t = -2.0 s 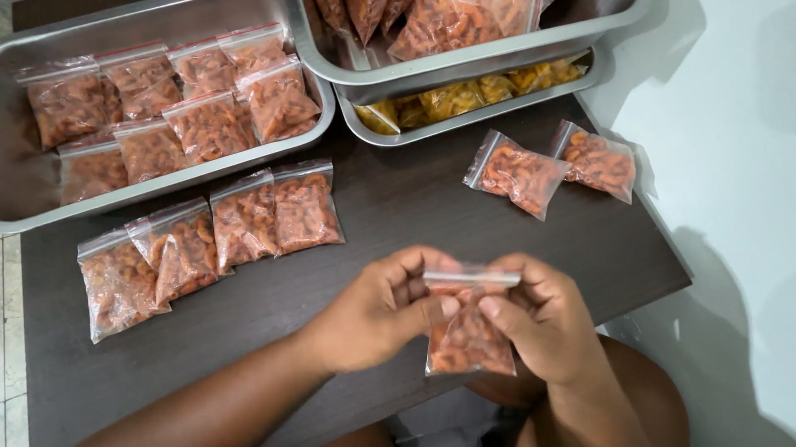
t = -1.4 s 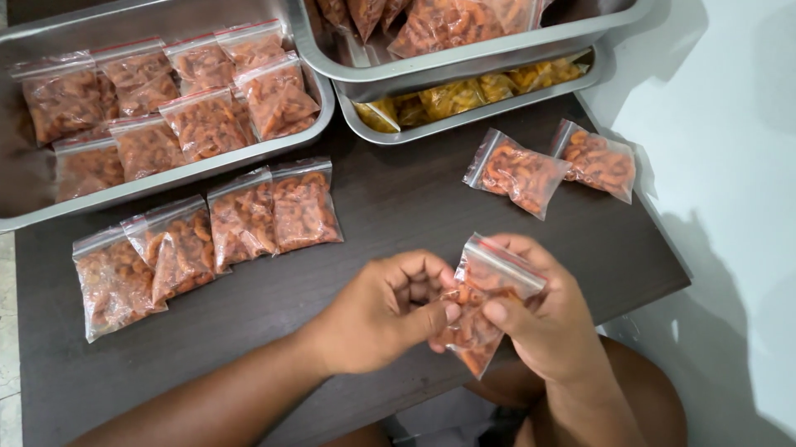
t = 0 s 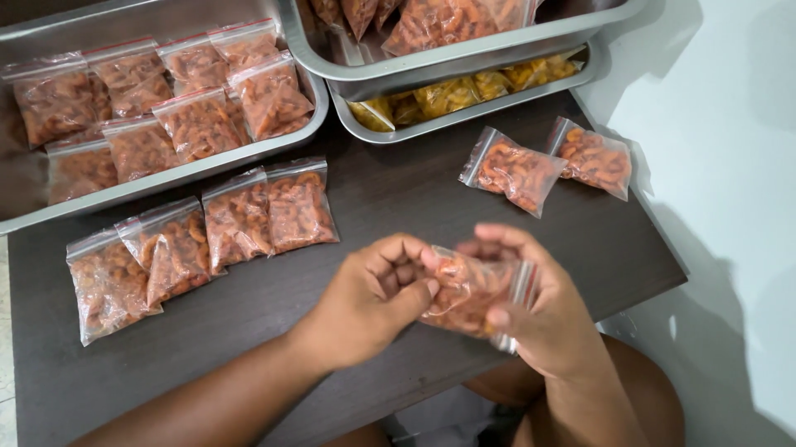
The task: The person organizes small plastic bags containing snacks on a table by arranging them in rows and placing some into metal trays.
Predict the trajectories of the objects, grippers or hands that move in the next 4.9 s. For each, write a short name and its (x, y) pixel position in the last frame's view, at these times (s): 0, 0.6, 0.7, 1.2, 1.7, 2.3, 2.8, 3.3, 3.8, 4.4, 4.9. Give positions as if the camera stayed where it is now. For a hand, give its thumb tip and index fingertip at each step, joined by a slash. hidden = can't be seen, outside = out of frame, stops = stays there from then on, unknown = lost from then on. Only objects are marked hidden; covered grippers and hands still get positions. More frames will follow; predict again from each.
small zip bag of orange snacks: (476, 296) (461, 289) (465, 302) (462, 305) (456, 294) (459, 307) (462, 284) (444, 284) (462, 296) (478, 274) (467, 286)
left hand: (436, 287)/(439, 269) (450, 301)/(454, 271) (448, 302)/(455, 264) (452, 304)/(452, 271) (453, 305)/(453, 269) (454, 311)/(449, 291) (449, 310)/(443, 266) (445, 298)/(442, 270) (447, 302)/(445, 265) (436, 281)/(440, 238) (443, 300)/(447, 258)
right hand: (489, 303)/(482, 243) (481, 303)/(472, 249) (473, 295)/(466, 272) (481, 298)/(478, 273) (471, 294)/(464, 272) (482, 291)/(486, 296) (477, 303)/(492, 274) (484, 328)/(490, 242) (475, 301)/(474, 243) (478, 286)/(489, 266) (473, 293)/(471, 255)

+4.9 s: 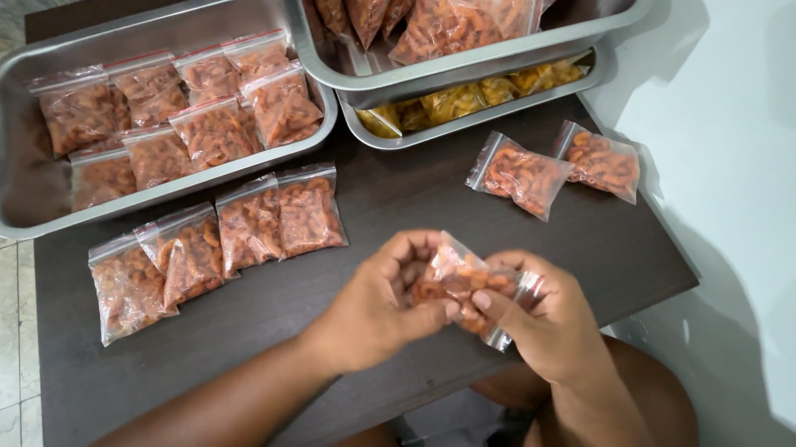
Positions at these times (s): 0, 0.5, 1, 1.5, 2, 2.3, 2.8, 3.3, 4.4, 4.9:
small zip bag of orange snacks: (473, 291) (461, 311) (480, 314) (463, 303) (463, 314) (464, 305) (468, 302) (484, 296) (488, 276) (450, 287)
left hand: (449, 305)/(453, 263) (452, 300)/(459, 270) (456, 315)/(445, 244) (460, 313)/(457, 280) (456, 317)/(456, 290) (455, 315)/(428, 211) (448, 302)/(433, 221) (454, 317)/(437, 225) (463, 308)/(440, 279) (453, 311)/(449, 236)
right hand: (478, 298)/(477, 260) (482, 304)/(476, 264) (484, 298)/(480, 272) (497, 300)/(488, 245) (500, 290)/(504, 251) (485, 293)/(485, 282) (479, 299)/(483, 290) (486, 292)/(486, 264) (492, 298)/(510, 293) (487, 291)/(481, 254)

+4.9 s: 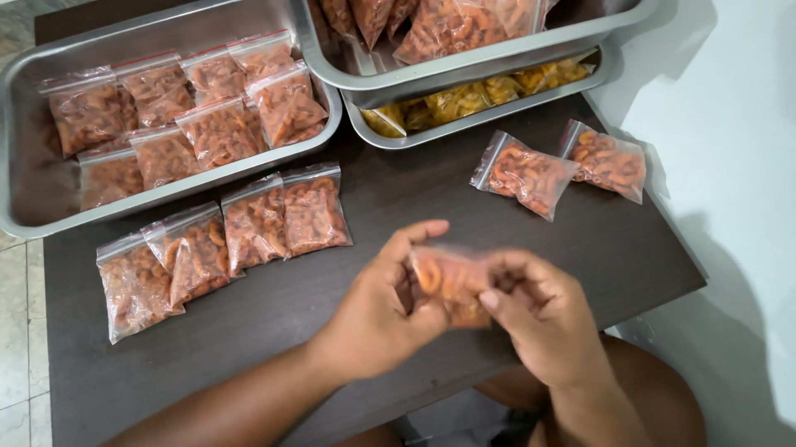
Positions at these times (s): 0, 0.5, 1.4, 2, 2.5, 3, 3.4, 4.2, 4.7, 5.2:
small zip bag of orange snacks: (453, 286) (434, 265) (203, 360) (186, 359) stops
small zip bag of orange snacks: (525, 175) (525, 175) (525, 175) (525, 175) (525, 175) (492, 233) (482, 279) (470, 294) (473, 301) (468, 296)
left hand: (456, 310)/(452, 235) (500, 328)/(462, 261) (653, 353)/(656, 363) outside outside (480, 347)/(487, 340) (466, 309)/(440, 266) (461, 310)/(450, 256) (451, 296)/(438, 254) (450, 299)/(444, 259)
right hand: (490, 290)/(484, 253) (466, 296)/(511, 233) outside/(145, 441) unknown

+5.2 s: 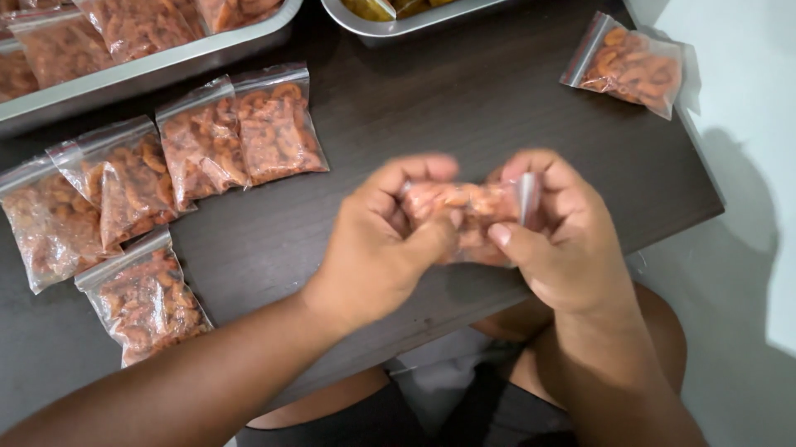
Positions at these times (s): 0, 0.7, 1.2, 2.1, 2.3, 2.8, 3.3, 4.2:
small zip bag of orange snacks: (473, 221) (498, 220) (481, 230) (469, 252) (466, 255) (470, 238) (477, 220) (471, 219)
left hand: (457, 223)/(449, 177) (464, 217)/(465, 196) (461, 224)/(459, 209) (458, 228)/(454, 194) (455, 221)/(452, 196) (457, 214)/(452, 183) (467, 229)/(454, 195) (459, 226)/(453, 179)
right hand: (498, 231)/(511, 177) (499, 217)/(516, 180) (489, 222)/(503, 172) (494, 231)/(496, 195) (489, 219)/(503, 191) (484, 228)/(487, 199) (498, 211)/(511, 199) (488, 213)/(502, 194)

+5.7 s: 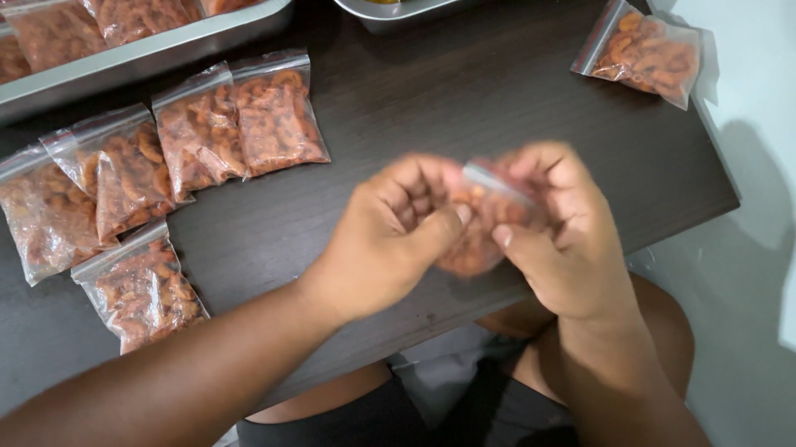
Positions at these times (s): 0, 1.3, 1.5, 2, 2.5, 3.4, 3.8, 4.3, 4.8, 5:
small zip bag of orange snacks: (485, 220) (497, 229) (477, 238) (475, 226) (480, 220) (481, 208) (494, 222) (479, 217) (507, 199) (471, 201)
left hand: (468, 219)/(462, 177) (469, 218)/(457, 164) (466, 220)/(458, 179) (468, 220)/(464, 192) (478, 235)/(469, 201) (471, 210)/(462, 179) (475, 214)/(477, 195) (471, 212)/(477, 182) (479, 236)/(456, 162) (462, 212)/(446, 189)
right hand: (507, 233)/(507, 183) (523, 200)/(519, 188) (500, 222)/(497, 160) (502, 212)/(511, 163) (509, 215)/(520, 179) (500, 225)/(502, 168) (511, 217)/(511, 176) (493, 216)/(499, 198) (508, 208)/(528, 184) (535, 213)/(534, 111)

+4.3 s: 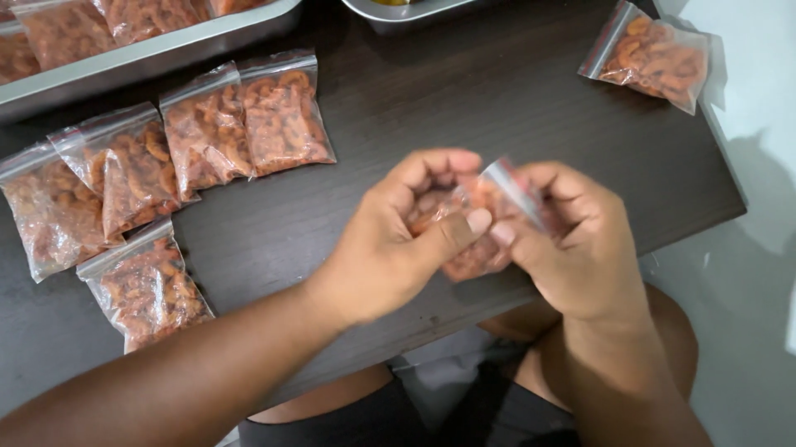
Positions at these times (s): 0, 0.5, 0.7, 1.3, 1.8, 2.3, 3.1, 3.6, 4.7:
small zip bag of orange snacks: (485, 220) (513, 203) (478, 204) (488, 221) (486, 228) (479, 213) (502, 201) (484, 210) (484, 204)
left hand: (478, 215)/(484, 185) (485, 239)/(463, 165) (469, 214)/(452, 191) (470, 204)/(454, 150) (474, 203)/(466, 157) (476, 206)/(477, 176) (490, 213)/(484, 172) (472, 196)/(467, 172) (468, 195)/(471, 170)
right hand: (500, 219)/(506, 201) (514, 211)/(535, 188) (542, 217)/(542, 114) (502, 202)/(519, 190) (505, 217)/(512, 176) (554, 196)/(557, 126) (533, 199)/(538, 146) (546, 193)/(547, 119) (521, 208)/(536, 137)

